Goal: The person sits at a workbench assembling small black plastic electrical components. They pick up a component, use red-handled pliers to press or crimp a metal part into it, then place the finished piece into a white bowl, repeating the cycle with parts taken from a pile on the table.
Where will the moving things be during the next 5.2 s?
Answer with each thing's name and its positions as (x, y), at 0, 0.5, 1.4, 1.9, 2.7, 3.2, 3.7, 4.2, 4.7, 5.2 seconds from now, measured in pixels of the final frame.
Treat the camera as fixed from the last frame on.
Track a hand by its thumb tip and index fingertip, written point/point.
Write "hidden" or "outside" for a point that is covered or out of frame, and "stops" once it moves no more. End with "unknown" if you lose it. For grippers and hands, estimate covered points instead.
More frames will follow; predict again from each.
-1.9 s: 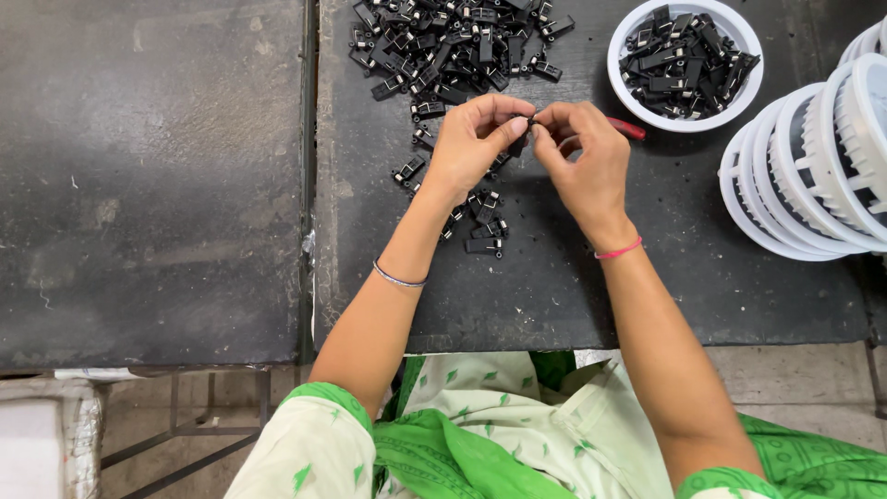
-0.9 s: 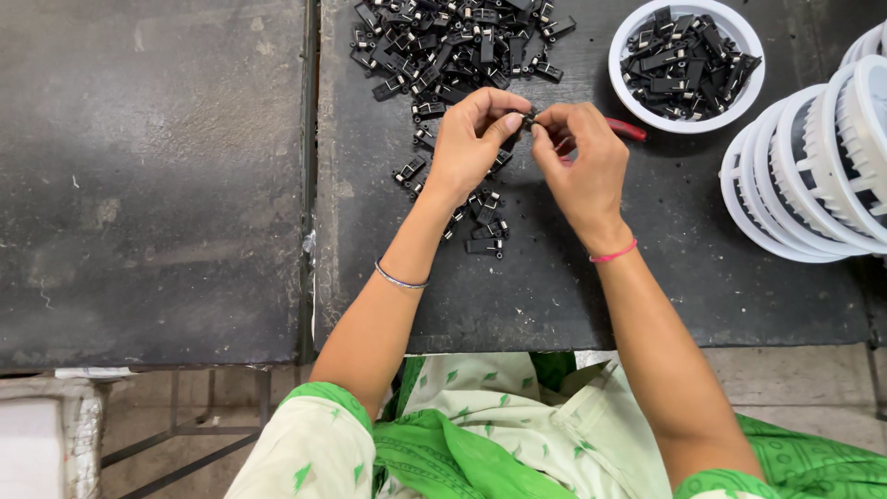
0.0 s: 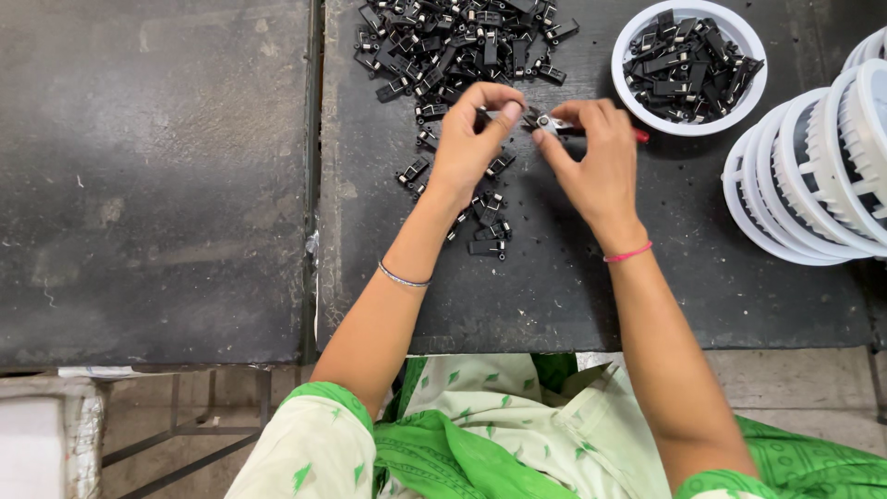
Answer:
red-handled pliers: (575, 133) (571, 132) (547, 140) (546, 140) (545, 143) (568, 132) (593, 141) stops
black plastic component with metal clip: (488, 118) (473, 110) (481, 114) (483, 113) (484, 116) (480, 117) (491, 125) (497, 123) (513, 117) (527, 136)
left hand: (516, 108)/(519, 103) (501, 103)/(505, 90) (509, 103)/(516, 100) (511, 104)/(518, 103) (513, 105)/(518, 106) (508, 107)/(515, 104) (523, 120)/(525, 113) (522, 121)/(519, 107) (515, 121)/(523, 106) (521, 124)/(532, 112)
right hand: (540, 138)/(560, 118) (554, 137)/(582, 107) (518, 146)/(545, 101) (517, 146)/(543, 105) (524, 145)/(546, 121) (543, 138)/(578, 101) (539, 129)/(544, 114) (583, 107)/(585, 103) (562, 117)/(555, 109) (546, 125)/(558, 111)

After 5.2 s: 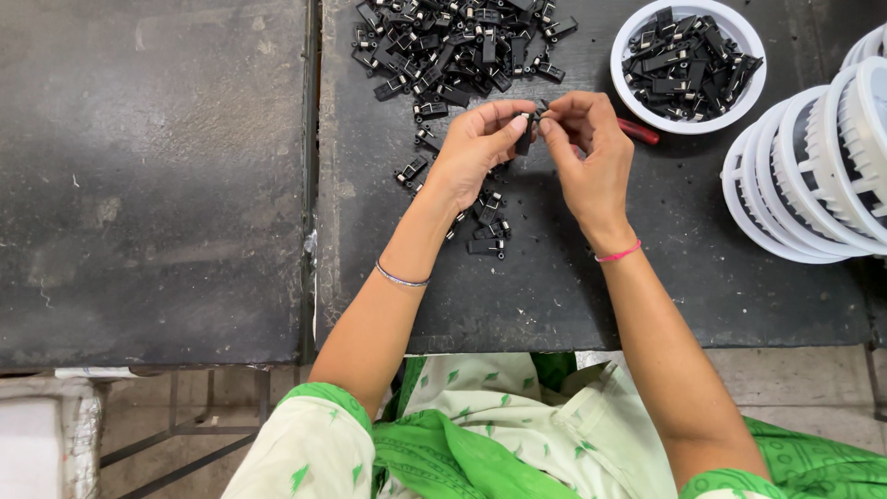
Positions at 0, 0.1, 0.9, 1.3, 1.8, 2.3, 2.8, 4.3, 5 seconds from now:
black plastic component with metal clip: hidden hidden hidden hidden hidden hidden hidden (492, 155) (485, 108)
left hand: (520, 120)/(531, 109) (524, 121)/(534, 109) (527, 127)/(534, 114) (528, 132)/(536, 121) (520, 120)/(527, 107) (522, 129)/(528, 118) (517, 127)/(518, 101) (504, 171)/(491, 153) (492, 101)/(478, 86)
right hand: (545, 121)/(558, 107) (546, 122)/(560, 110) (544, 126)/(565, 122) (545, 130)/(565, 130) (545, 125)/(548, 120) (541, 129)/(542, 129) (534, 129)/(533, 131) (602, 92)/(601, 100) (524, 128)/(526, 120)

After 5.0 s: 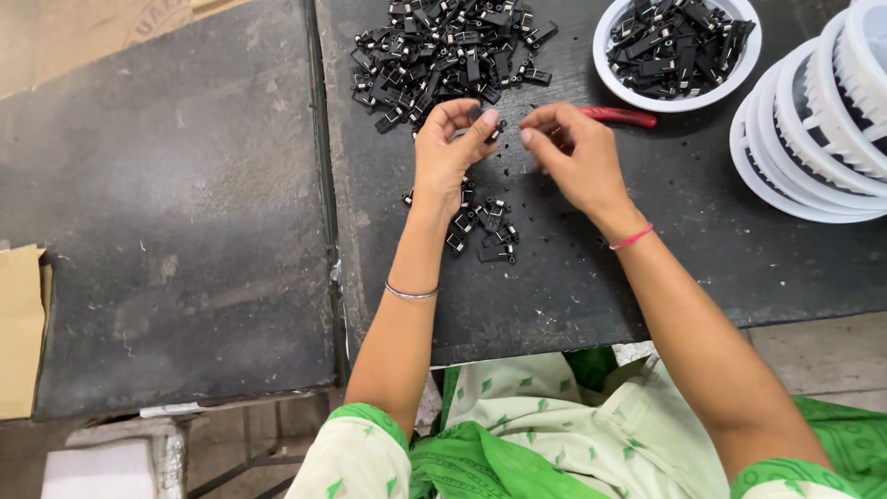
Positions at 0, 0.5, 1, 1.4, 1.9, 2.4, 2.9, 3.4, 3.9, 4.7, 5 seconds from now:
red-handled pliers: (589, 123) (589, 123) (589, 123) (589, 123) (589, 123) (589, 123) (589, 123) (589, 123) (589, 123) (579, 116) (562, 119)
black plastic component with metal clip: (486, 123) (511, 124) (514, 121) (525, 129) (510, 124) (511, 134) (504, 143) (458, 130) (483, 140) (467, 134) (468, 130)
left hand: (491, 116)/(477, 104) (502, 120)/(498, 119) (502, 124)/(504, 116) (511, 136)/(513, 126) (509, 131)/(512, 110) (514, 129)/(517, 118) (507, 129)/(513, 123) (454, 106)/(462, 103) (518, 130)/(522, 123) (496, 117)/(500, 111) (495, 114)/(497, 109)
right hand: (527, 136)/(528, 127) (515, 144)/(522, 134) (527, 132)/(528, 125) (534, 127)/(531, 121) (527, 134)/(530, 125) (524, 137)/(529, 128) (525, 143)/(527, 140) (541, 122)/(543, 130) (527, 131)/(524, 148) (559, 124)/(579, 97) (538, 129)/(560, 96)

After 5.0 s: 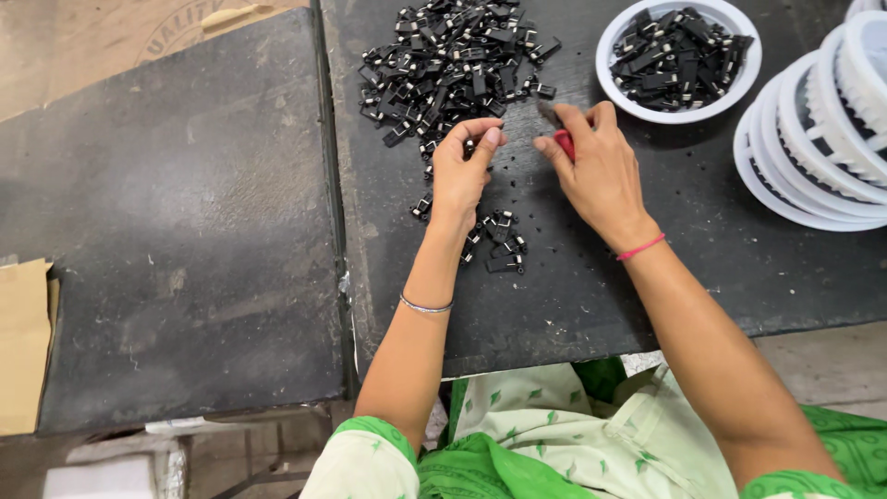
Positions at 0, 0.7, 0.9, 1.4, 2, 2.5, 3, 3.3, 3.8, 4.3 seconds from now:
red-handled pliers: (563, 136) (541, 157) (541, 157) (538, 158) (539, 157) (541, 157) (536, 161) (561, 153) (588, 151) (588, 151)
left hand: (496, 130)/(498, 124) (499, 134)/(505, 131) (500, 134)/(505, 130) (499, 135)/(504, 131) (499, 135)/(504, 131) (500, 135)/(506, 132) (499, 135)/(506, 131) (504, 138)/(508, 130) (517, 152)/(508, 134) (514, 145)/(509, 125)
right hand: (538, 144)/(559, 112) (517, 172)/(536, 129) (517, 173)/(535, 131) (515, 174)/(532, 133) (515, 174)/(530, 133) (521, 170)/(534, 138) (517, 170)/(533, 146) (532, 166)/(556, 124) (528, 155)/(530, 139) (534, 156)/(527, 143)

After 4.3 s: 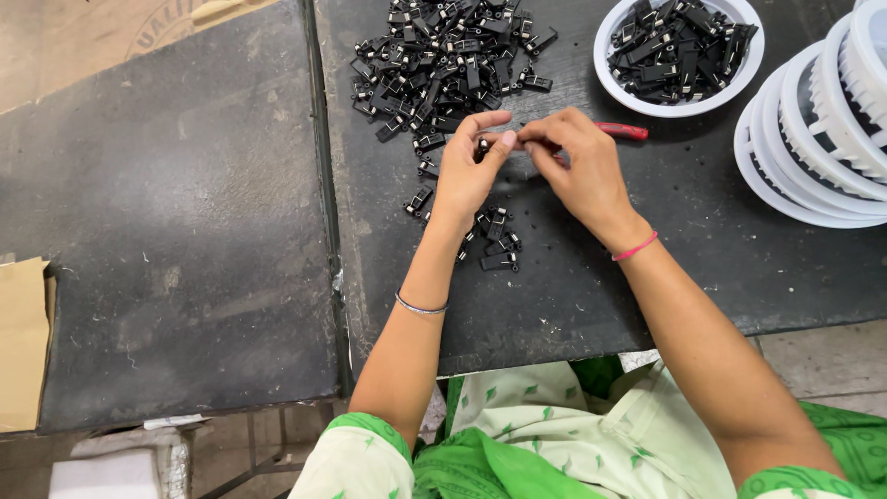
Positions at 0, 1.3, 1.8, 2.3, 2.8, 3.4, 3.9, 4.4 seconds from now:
black plastic component with metal clip: (482, 147) (521, 143) (524, 144) (521, 149) (518, 148) stops
left hand: (512, 136)/(507, 115) (513, 135)/(521, 119) (518, 138)/(524, 123) (519, 140)/(523, 126) (518, 139)/(522, 123) (517, 142)/(516, 127) (516, 138)/(502, 111) (511, 135)/(509, 124)
right hand: (533, 146)/(525, 133) (542, 128)/(544, 119) (539, 133)/(539, 124) (537, 138)/(542, 130) (533, 139)/(535, 127) (536, 140)/(538, 133) stops

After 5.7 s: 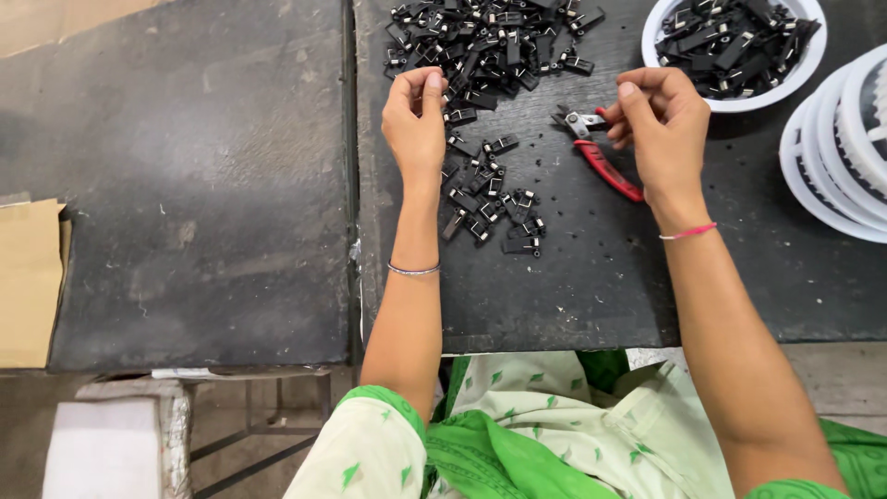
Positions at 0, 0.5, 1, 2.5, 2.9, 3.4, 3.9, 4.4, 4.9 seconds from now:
black plastic component with metal clip: hidden hidden (491, 124) (533, 125) (542, 123) (544, 125) (541, 140) stops
left hand: (434, 73)/(436, 73) (484, 110)/(482, 94) (502, 129)/(514, 113) (535, 125)/(555, 99) (544, 137)/(552, 100) (546, 134)/(545, 106) (547, 126)/(544, 119) stops
right hand: (626, 84)/(624, 81) (613, 91)/(608, 89) (575, 128)/(593, 97) (558, 131)/(564, 112) (558, 130)/(564, 115) (558, 131)/(564, 118) (560, 134)/(566, 125) (558, 133)/(565, 134) (567, 128)/(568, 131)

